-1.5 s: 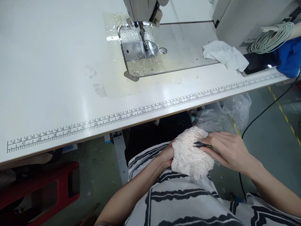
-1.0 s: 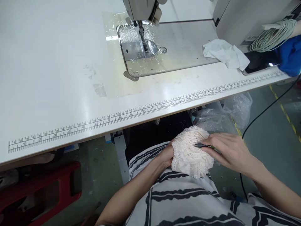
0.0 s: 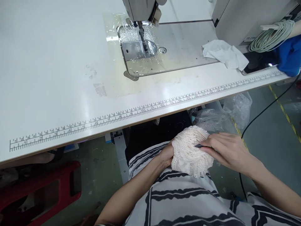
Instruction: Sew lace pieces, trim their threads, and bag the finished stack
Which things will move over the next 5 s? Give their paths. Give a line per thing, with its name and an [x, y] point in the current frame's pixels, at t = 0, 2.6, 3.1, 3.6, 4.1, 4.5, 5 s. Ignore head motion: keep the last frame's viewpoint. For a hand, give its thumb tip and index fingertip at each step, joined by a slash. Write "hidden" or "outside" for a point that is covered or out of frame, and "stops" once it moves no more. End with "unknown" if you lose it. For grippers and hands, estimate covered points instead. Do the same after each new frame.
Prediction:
thread snips: [203, 146] [196, 150] [198, 149] [198, 149] [197, 148] stops

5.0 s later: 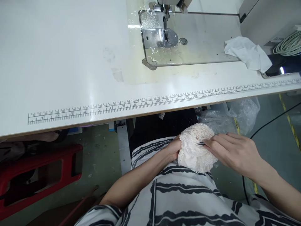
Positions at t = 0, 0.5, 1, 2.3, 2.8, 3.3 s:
thread snips: [205, 144] [203, 144] [203, 145] [210, 149] [209, 148] [207, 147]
right hand: [210, 143]/[209, 145] [208, 142]/[209, 145] [205, 144]/[206, 144] [210, 150]/[209, 147] [210, 151]/[208, 147] [208, 149]/[207, 146]

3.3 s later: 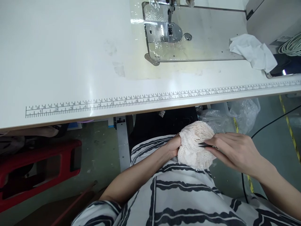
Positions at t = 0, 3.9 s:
thread snips: [207, 146] [213, 168]
left hand: [189, 130]/[194, 133] [196, 136]/[194, 132]
right hand: [209, 148]/[207, 145] [211, 170]/[204, 160]

